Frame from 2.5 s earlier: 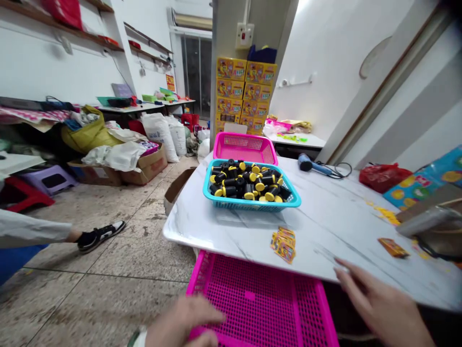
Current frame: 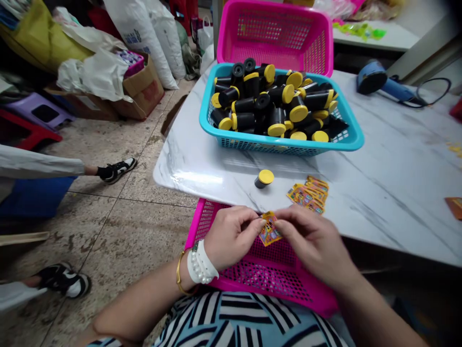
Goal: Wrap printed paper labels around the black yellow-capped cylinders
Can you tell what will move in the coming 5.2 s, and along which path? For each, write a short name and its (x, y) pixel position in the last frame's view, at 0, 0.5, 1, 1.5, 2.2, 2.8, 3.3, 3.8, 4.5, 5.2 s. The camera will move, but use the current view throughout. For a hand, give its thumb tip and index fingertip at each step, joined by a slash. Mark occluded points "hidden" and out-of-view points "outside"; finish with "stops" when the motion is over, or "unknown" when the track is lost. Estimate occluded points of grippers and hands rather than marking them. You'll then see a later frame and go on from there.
black yellow-capped cylinder: (264, 179) (264, 179) (264, 179) (276, 214) (270, 219) (271, 231) (259, 232) (256, 240) stops
printed yellow label: (269, 228) (258, 228) (240, 221) (247, 215) (250, 217) (258, 226) (254, 230) (252, 238) stops
left hand: (262, 220)/(258, 235) (251, 230)/(254, 227) (237, 217)/(237, 225) (244, 214)/(244, 216) (244, 211)/(242, 217) (252, 225)/(248, 213) (265, 241)/(264, 227) (260, 244)/(261, 232) (258, 232)/(256, 246) (261, 231)/(256, 245)
right hand: (280, 219)/(274, 218) (270, 224)/(267, 239) (255, 203)/(259, 183) (283, 216)/(276, 201) (271, 229)/(271, 211) (267, 240)/(269, 224) (271, 245)/(267, 231) (260, 251)/(263, 239) (265, 249)/(264, 241) (266, 251)/(262, 241)

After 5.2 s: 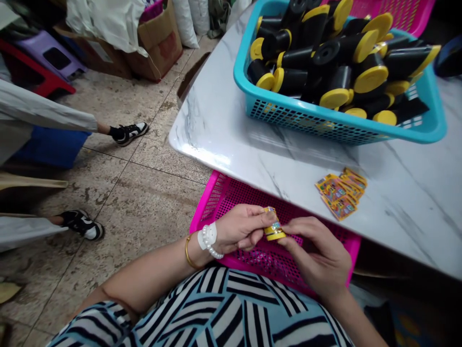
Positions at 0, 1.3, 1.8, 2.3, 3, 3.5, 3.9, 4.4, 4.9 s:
black yellow-capped cylinder: (272, 226) (276, 220) (281, 227) (276, 233) (287, 243) (280, 236) (271, 238) (259, 239) (259, 239)
printed yellow label: (271, 223) (274, 218) (278, 225) (274, 231) (287, 242) (280, 236) (271, 238) (259, 239) (259, 239)
printed yellow label: hidden hidden hidden hidden hidden hidden (345, 198) (311, 217) (300, 222)
left hand: (283, 215)/(273, 229) (287, 214)/(274, 223) (291, 234)/(290, 225) (291, 245)/(284, 230) (301, 227)/(283, 239) (289, 220)/(279, 237) (284, 229)/(277, 225) (314, 215)/(299, 227) (291, 213)/(286, 225)
right hand: (281, 236)/(283, 226) (279, 235)/(288, 225) (285, 238)/(288, 230) (284, 244)/(290, 234) (299, 251)/(301, 244) (297, 245)/(299, 241) (345, 207)/(342, 211) (317, 228)/(325, 212) (310, 217)/(302, 236)

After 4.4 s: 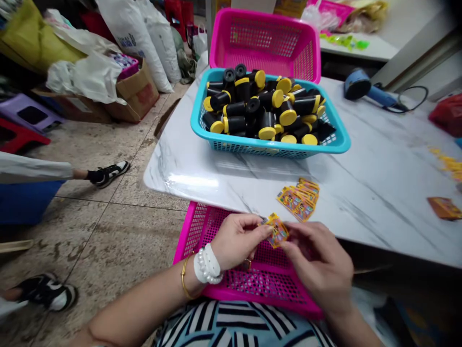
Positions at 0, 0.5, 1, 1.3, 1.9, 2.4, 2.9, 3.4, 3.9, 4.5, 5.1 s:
black yellow-capped cylinder: hidden hidden hidden hidden (275, 126) (272, 164) (266, 181) (273, 226) (263, 239) (262, 249) (261, 256)
printed yellow label: (276, 230) (271, 236) (266, 232) (261, 219) (247, 168) (251, 167) (250, 177) (261, 221) (256, 236) (259, 249) (259, 255)
left hand: (277, 229)/(270, 242) (255, 231)/(256, 242) (258, 232)/(258, 231) (262, 224)/(257, 229) (243, 164)/(242, 168) (245, 163)/(242, 168) (249, 170)/(249, 178) (270, 228)/(267, 214) (265, 244)/(263, 233) (268, 256)/(267, 247) (266, 250)/(260, 259)
right hand: (284, 240)/(286, 223) (277, 230)/(275, 250) (274, 232)/(271, 243) (266, 226)/(265, 238) (272, 138)/(277, 126) (275, 172)/(276, 154) (268, 190)/(269, 176) (277, 234)/(279, 212) (270, 249)/(269, 234) (268, 264)/(271, 250) (269, 261)/(266, 252)

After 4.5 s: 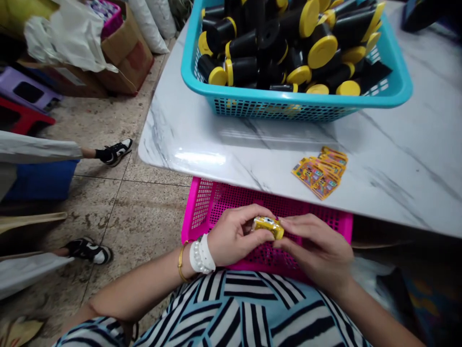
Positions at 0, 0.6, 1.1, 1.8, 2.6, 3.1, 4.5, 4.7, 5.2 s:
black yellow-capped cylinder: (271, 227) (270, 235) (260, 237) (258, 229) (256, 221) stops
printed yellow label: (266, 227) (267, 233) (260, 236) hidden hidden hidden hidden hidden hidden
black yellow-capped cylinder: hidden hidden hidden hidden hidden hidden hidden (331, 42) (288, 183)
printed yellow label: hidden hidden hidden (317, 174) (284, 212) (274, 208) (258, 196) (252, 193) (258, 183)
left hand: (277, 235)/(276, 225) (275, 230)/(267, 236) (270, 214)/(262, 240) (278, 197)/(272, 198) (266, 197)/(259, 209) (270, 199)/(266, 211) (256, 192)/(259, 194) (248, 185)/(250, 195) (254, 177)/(251, 183)
right hand: (276, 242)/(281, 229) (278, 239)/(274, 230) (274, 244)/(264, 244) (323, 187)/(321, 179) (291, 193)/(289, 214) (277, 201)/(276, 215) (306, 57)/(323, 29) (327, 56)/(340, 35) (295, 189)/(294, 171)

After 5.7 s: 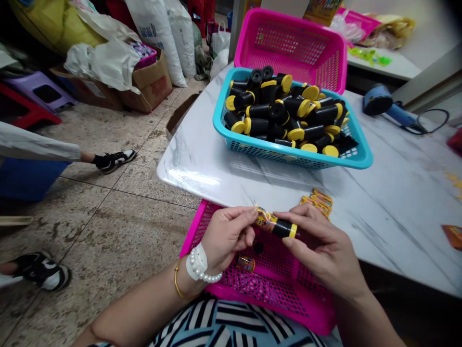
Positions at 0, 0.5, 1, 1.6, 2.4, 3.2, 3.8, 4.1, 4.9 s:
black yellow-capped cylinder: (284, 228) (285, 238) (278, 245) (264, 245) (272, 248) (265, 252) (272, 262) (264, 261) (265, 252)
printed yellow label: (265, 220) (271, 231) (269, 241) (260, 242) (268, 247) (262, 250) (271, 261) (264, 260) (265, 251)
left hand: (262, 210)/(264, 222) (265, 222)/(261, 222) (273, 254)/(269, 226) (273, 244)/(269, 238) (281, 264)/(280, 246) (272, 253)/(268, 252) (275, 246)/(265, 255) (275, 239)/(260, 254) (268, 229)/(262, 263)
right hand: (284, 235)/(276, 216) (287, 246)/(291, 233) (282, 261)/(289, 231) (272, 255)/(273, 236) (278, 256)/(279, 234) (269, 257)/(271, 255) (275, 272)/(276, 259) (274, 269)/(272, 266) (274, 263)/(271, 256)

